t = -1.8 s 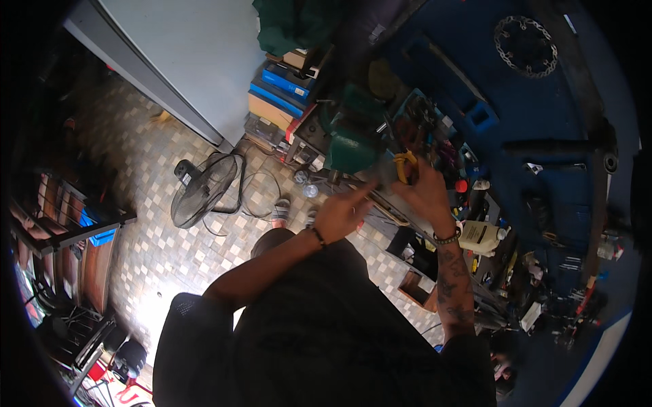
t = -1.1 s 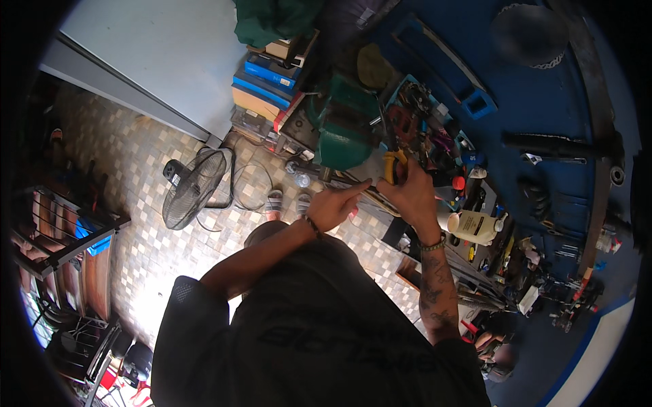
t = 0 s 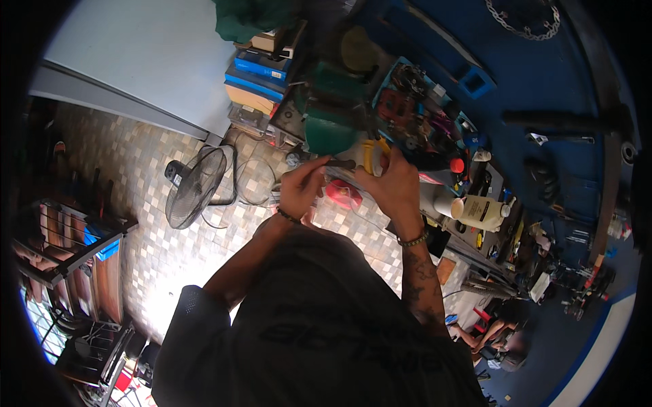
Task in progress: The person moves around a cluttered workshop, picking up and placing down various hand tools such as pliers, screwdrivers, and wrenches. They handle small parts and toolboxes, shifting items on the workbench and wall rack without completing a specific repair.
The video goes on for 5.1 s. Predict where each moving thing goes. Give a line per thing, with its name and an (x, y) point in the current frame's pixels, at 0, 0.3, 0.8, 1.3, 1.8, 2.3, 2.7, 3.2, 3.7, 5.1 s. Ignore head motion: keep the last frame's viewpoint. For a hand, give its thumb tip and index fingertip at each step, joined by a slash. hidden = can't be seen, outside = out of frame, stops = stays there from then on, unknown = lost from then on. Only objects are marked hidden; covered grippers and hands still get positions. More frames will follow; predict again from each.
yellow-handled needle-nose pliers: (374, 150) (372, 136) (363, 144) (337, 184) (271, 157) (310, 204) (341, 197) (330, 172) (343, 167) (314, 180)
small metal part: (341, 164) (335, 99) (339, 94) (330, 91) (342, 88) (346, 90) (346, 92) (347, 89) (346, 91) (342, 94)
metal vise handle: hidden hidden hidden (339, 167) (284, 152) (332, 156) (339, 151) (348, 161) (338, 161) (312, 154)
left hand: (322, 170)/(327, 159) (325, 117)/(323, 97) (336, 101)/(337, 92) (327, 91)/(331, 82) (338, 92)/(344, 84) (342, 95)/(347, 86) (343, 97)/(348, 88) (344, 94)/(348, 86) (342, 95)/(348, 87) (284, 149)/(272, 152)
right hand: (360, 171)/(386, 166) (359, 164)/(385, 156) (352, 169)/(370, 156) (328, 182)/(328, 179) (265, 163)/(270, 152) (327, 187)/(325, 156) (313, 183)/(333, 156) (325, 174)/(343, 157) (340, 170)/(351, 164) (306, 176)/(299, 175)

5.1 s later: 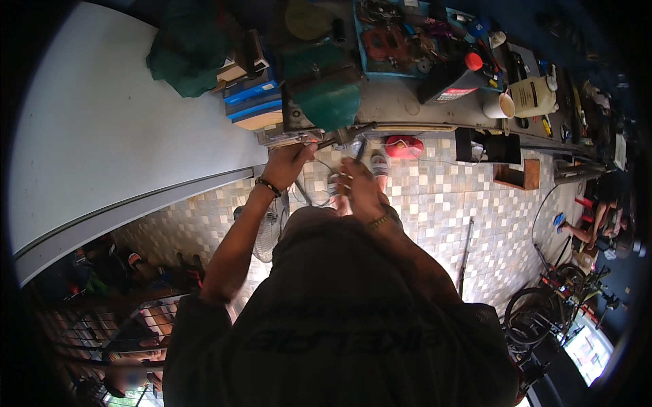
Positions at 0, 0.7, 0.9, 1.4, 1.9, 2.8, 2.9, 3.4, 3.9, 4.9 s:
yellow-handled needle-nose pliers: (358, 158) (441, 189) (418, 161) (329, 125) (338, 107) (327, 116) (322, 121) (314, 121) (316, 102) (324, 114)
metal vise handle: (341, 136) (330, 140) (336, 138) (294, 156) (294, 156) (294, 156) hidden hidden hidden hidden
left hand: (313, 149)/(306, 156) (304, 151)/(287, 172) (310, 149)/(299, 151) (336, 129)/(355, 135) (327, 107)/(354, 116) (316, 109)/(338, 129) (299, 107)/(322, 138) (317, 100)/(331, 123) (332, 97)/(326, 131) (329, 94)/(350, 118)
right hand: (348, 159)/(342, 161) (433, 193)/(429, 197) (419, 168)/(414, 171) (337, 108)/(334, 117) (350, 100)/(338, 99) (344, 116)/(335, 108) (336, 119)/(327, 109) (359, 67)/(350, 69) (345, 58)/(338, 50) (350, 66)/(348, 57)

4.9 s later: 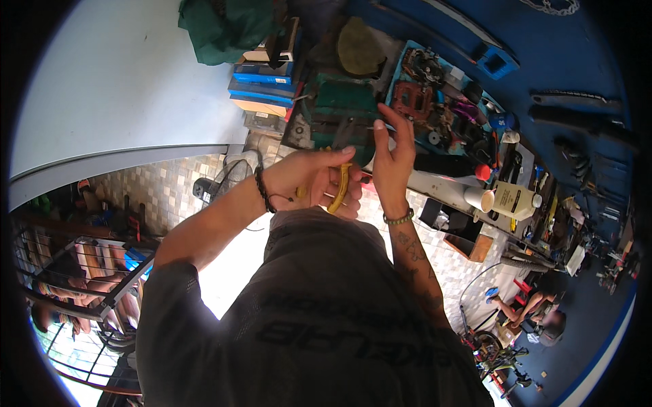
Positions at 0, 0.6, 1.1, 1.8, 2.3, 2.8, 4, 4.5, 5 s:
yellow-handled needle-nose pliers: (337, 163) (338, 145) (344, 141) (340, 141) (343, 144) (343, 146) (344, 147) (397, 155) (361, 224)
left hand: (351, 147)/(358, 178) (351, 148)/(352, 178) (361, 150)/(353, 168) (351, 154)/(336, 174) (357, 155)/(348, 172) (356, 154)/(348, 169) (361, 154)/(358, 171) (414, 176)/(407, 193) (370, 242)/(373, 264)
right hand: (380, 123)/(381, 110) (332, 169)/(338, 146) (327, 155)/(321, 151) (316, 148)/(311, 146) (321, 154)/(317, 154) (320, 155)/(318, 154) (327, 156)/(324, 161) (376, 165)/(369, 153) (400, 188)/(375, 180)

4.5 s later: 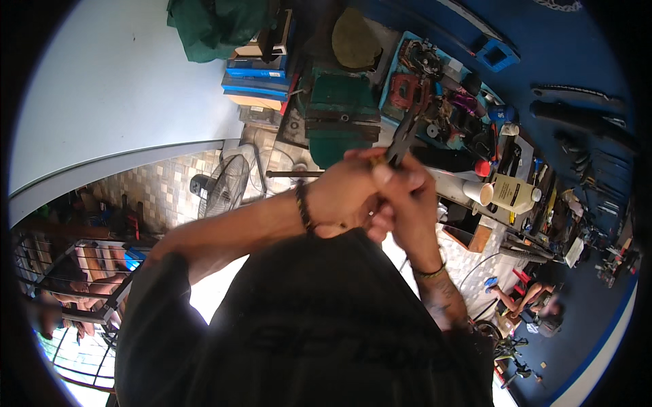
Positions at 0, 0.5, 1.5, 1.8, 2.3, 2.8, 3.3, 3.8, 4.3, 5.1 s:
yellow-handled needle-nose pliers: (395, 151) (361, 228) (265, 150) (238, 129) (281, 145) (310, 174) (453, 281) (494, 302) (515, 266) (536, 217)
small metal part: (344, 118) (344, 118) (344, 118) (352, 82) (347, 73) (454, 241) (477, 303) (484, 328) (501, 306) (540, 273)
metal vise handle: (297, 174) (297, 174) (297, 174) (297, 174) (312, 158) (358, 189) hidden hidden hidden hidden
left hand: (414, 174)/(405, 190) (369, 240)/(371, 261) (277, 148)/(268, 150) (255, 120)/(251, 124) (281, 142)/(275, 144) (327, 175)/(328, 165) (441, 289)/(444, 282) (484, 305)/(486, 300) (537, 203)/(536, 201) (531, 224)/(540, 215)
right hand: (374, 162)/(366, 149) (399, 184)/(373, 175) (366, 122)/(370, 118) (340, 75)/(337, 81) (338, 68)/(335, 74) (453, 158)/(434, 169) (480, 287)/(472, 287) (483, 333)/(483, 325) (502, 312)/(501, 308) (540, 274)/(539, 271)

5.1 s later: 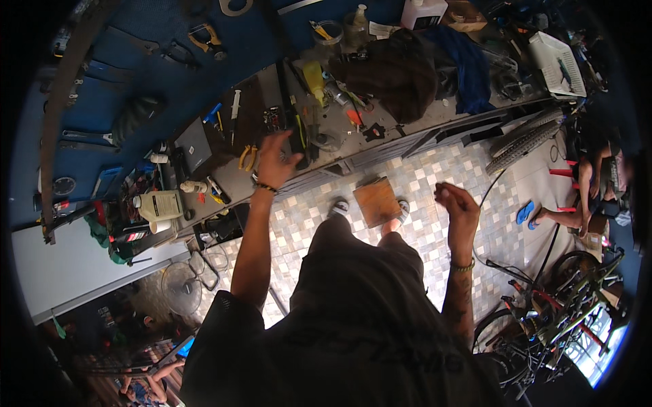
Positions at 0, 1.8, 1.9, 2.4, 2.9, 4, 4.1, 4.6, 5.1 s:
small metal part: (438, 190) (369, 133) (370, 133) (372, 132) (370, 130) (370, 131) (369, 131) (374, 130) (377, 135)
gray and green electric screwdriver: (324, 139) (323, 158) (323, 156) (330, 150) (328, 148) (329, 149) (328, 150) (322, 150) (318, 132)
left hand: (299, 153)/(290, 131) (331, 175)/(320, 147) (330, 176)/(318, 146) (330, 170)/(322, 139) (326, 167)/(320, 137) (329, 166)/(321, 138) (325, 167)/(320, 137) (333, 165)/(323, 136) (330, 135)/(314, 131)
right hand: (444, 192)/(443, 185) (379, 138)/(378, 128) (379, 141)/(379, 130) (384, 139)/(382, 128) (381, 136)/(380, 127) (380, 136)/(380, 127) (381, 137)/(379, 127) (384, 135)/(381, 125) (387, 140)/(383, 131)

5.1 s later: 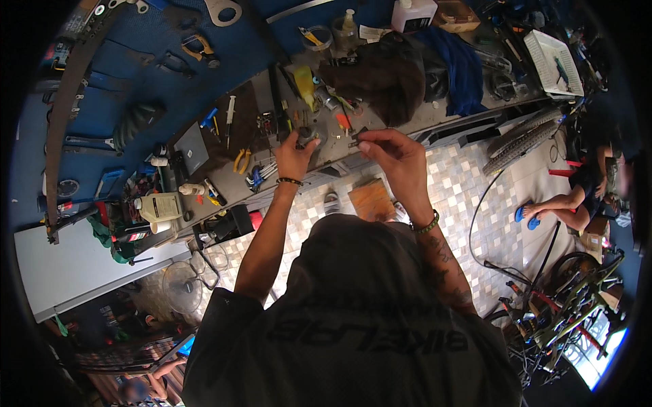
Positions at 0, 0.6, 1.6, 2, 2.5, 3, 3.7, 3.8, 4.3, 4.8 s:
small metal part: (356, 141) (351, 144) (363, 154) (388, 159) (435, 146) (428, 128) (417, 104) (412, 120) (387, 192) (345, 189)
gray and green electric screwdriver: (307, 137) hidden hidden hidden (321, 142) stops
dark brown rag: (381, 80) (381, 80) (381, 80) (381, 80) (381, 79) (378, 88) (370, 81) (366, 78) (368, 84) (368, 84)
left hand: (318, 141)/(302, 136) (339, 154)/(335, 141) (356, 162)/(357, 156) (380, 163)/(384, 159) (404, 103)/(393, 105) (398, 100)/(397, 102) (398, 93)/(390, 92) (387, 96)/(376, 87) (227, 188)/(227, 182) (220, 196)/(213, 195)
right hand: (365, 146)/(361, 137) (359, 146)/(357, 140) (376, 159)/(378, 152) (398, 158)/(399, 161) (437, 147)/(435, 148) (411, 104)/(409, 98) (423, 111)/(422, 114) (442, 126)/(438, 133) (390, 193)/(390, 191) (346, 184)/(348, 190)

